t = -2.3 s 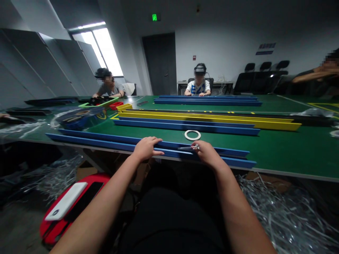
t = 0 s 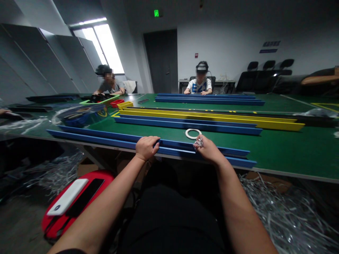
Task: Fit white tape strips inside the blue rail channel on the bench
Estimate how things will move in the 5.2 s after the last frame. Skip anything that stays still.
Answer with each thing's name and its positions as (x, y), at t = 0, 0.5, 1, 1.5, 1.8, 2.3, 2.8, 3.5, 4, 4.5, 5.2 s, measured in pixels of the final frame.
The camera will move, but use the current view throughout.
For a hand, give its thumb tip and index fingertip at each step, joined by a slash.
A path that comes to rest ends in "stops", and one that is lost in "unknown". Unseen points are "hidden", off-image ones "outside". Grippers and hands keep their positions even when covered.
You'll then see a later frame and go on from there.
long blue rail channel: (146, 145) (146, 145) (133, 142) (122, 140) stops
crumpled white tape strips: (199, 143) (198, 143) (195, 144) (196, 145) (198, 143) (200, 143) (204, 143) (215, 139) (211, 138) (203, 145) (204, 147)
left hand: (159, 144)/(161, 139) (189, 154)/(187, 143) (180, 155)/(178, 142) (170, 152)/(168, 139) stops
right hand: (195, 145)/(196, 143) (194, 144)/(196, 144) (192, 145)/(192, 144) (193, 146)/(193, 147) (195, 145)/(193, 144) (197, 144)/(199, 145) (202, 144)/(203, 144) (211, 139)/(214, 139) (212, 134)/(211, 139) (202, 144)/(200, 138) (203, 143)/(204, 144)

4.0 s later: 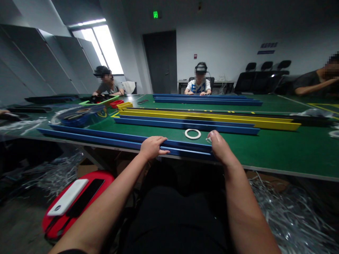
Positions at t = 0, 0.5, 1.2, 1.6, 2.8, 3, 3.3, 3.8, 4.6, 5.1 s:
long blue rail channel: (121, 140) (121, 141) (122, 140) (121, 140) (122, 140) (126, 139) (152, 144) (162, 144) (182, 148) (202, 151)
crumpled white tape strips: (209, 138) (201, 144) (203, 146) (205, 157) hidden hidden hidden hidden hidden hidden
left hand: (170, 151)/(168, 140) (169, 151)/(168, 140) (170, 151)/(168, 140) (170, 151)/(168, 140) (169, 152)/(168, 138) (170, 152)/(166, 140) (195, 155)/(186, 144) (176, 151)/(176, 138) (178, 150)/(172, 139) (196, 154)/(191, 141)
right hand: (210, 133)/(209, 138) (200, 143)/(199, 138) (202, 142)/(203, 144) (211, 149)/(207, 145) (185, 154)/(190, 143) (188, 156)/(190, 143) (200, 152)/(206, 146) (184, 146)/(191, 143) (194, 150)/(203, 145) (217, 153)/(224, 147)

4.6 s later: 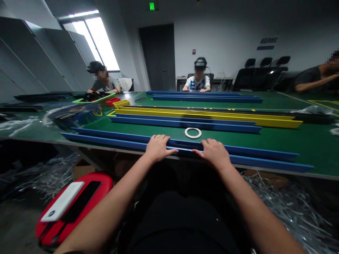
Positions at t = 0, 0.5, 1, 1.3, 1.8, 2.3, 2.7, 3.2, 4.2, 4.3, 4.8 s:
long blue rail channel: (183, 148) (203, 151) (210, 153) (212, 155) (227, 159) (242, 158) (240, 156) (239, 157) (247, 155) (245, 156) (244, 151)
white tape roll: (193, 133) (193, 133) (193, 133) (193, 133) (193, 133) (193, 133) (193, 133) (193, 133) (192, 132) (192, 133) (185, 128)
left hand: (178, 151)/(171, 139) (197, 155)/(192, 141) (156, 149)/(153, 137) (161, 152)/(157, 140) (196, 158)/(185, 146) (215, 161)/(207, 143) (179, 152)/(178, 137) (166, 149)/(163, 138) (201, 154)/(194, 140) (199, 154)/(194, 140) (167, 137)/(168, 135)
right hand: (195, 151)/(204, 145) (220, 153)/(226, 147) (158, 150)/(168, 140) (165, 154)/(174, 143) (202, 158)/(205, 145) (221, 152)/(223, 145) (179, 150)/(184, 143) (169, 151)/(180, 143) (198, 137)/(196, 135) (195, 138)/(193, 136) (187, 134)/(187, 134)

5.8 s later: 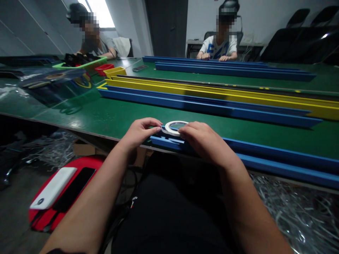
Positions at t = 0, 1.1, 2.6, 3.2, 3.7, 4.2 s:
long blue rail channel: (257, 159) (250, 151) (249, 150) (249, 150) (190, 141) (195, 144)
white tape roll: (177, 128) (206, 125) (199, 126) (198, 125) (202, 127) (217, 126)
left hand: (162, 129)/(161, 126) (159, 132)/(157, 133) (159, 132)/(156, 131) (158, 132)/(163, 127) (158, 133)/(159, 132) (157, 133)/(158, 132)
right hand: (185, 138)/(179, 137) (185, 146)/(179, 137) (182, 145)/(183, 138) (183, 145)/(183, 137) (196, 149)/(184, 133) (204, 150)/(195, 134)

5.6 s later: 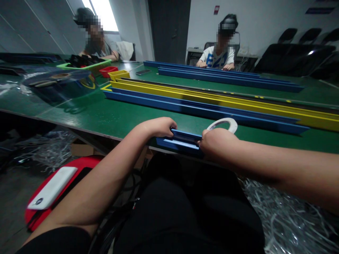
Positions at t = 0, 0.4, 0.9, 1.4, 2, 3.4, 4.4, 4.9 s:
long blue rail channel: (193, 144) (194, 144) (268, 169) (222, 154) (218, 152) (216, 152) (216, 151) (337, 177)
white tape roll: (222, 128) (223, 131) (225, 133) hidden hidden hidden (278, 155) (281, 153)
left hand: (170, 135)/(174, 136) (181, 138)/(186, 136) (182, 138)/(186, 134) (181, 138)/(185, 134) (182, 138)/(185, 133) (182, 139)/(184, 133) (191, 141)/(197, 137) (200, 143)/(203, 140)
right hand: (208, 153)/(203, 146) (207, 157)/(204, 146) (216, 157)/(202, 141) (239, 166)/(223, 147) (234, 164)/(221, 150) (233, 168)/(224, 148) (233, 167)/(225, 156) (234, 166)/(227, 155)

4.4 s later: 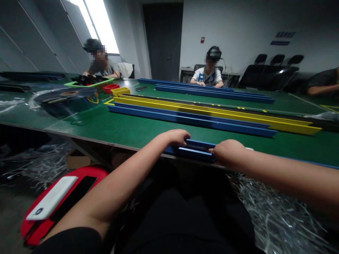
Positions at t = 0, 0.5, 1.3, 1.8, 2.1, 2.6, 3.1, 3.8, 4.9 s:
long blue rail channel: (204, 152) (283, 162) (259, 166) (194, 151) (193, 152) (193, 152) (195, 151) (255, 161) (211, 154)
left hand: (184, 145)/(189, 141) (191, 146)/(194, 143) (159, 142)/(160, 142) (159, 142)/(161, 142) (159, 142)/(160, 141) (159, 141)/(160, 141) (160, 142)/(164, 141) (186, 147)/(190, 144) (185, 147)/(190, 143)
right hand: (217, 163)/(212, 155) (218, 162)/(213, 154) (210, 160)/(197, 148) (212, 163)/(203, 150) (210, 163)/(202, 152) (209, 160)/(202, 153) (211, 161)/(204, 155) (211, 162)/(205, 155) (222, 162)/(214, 155)

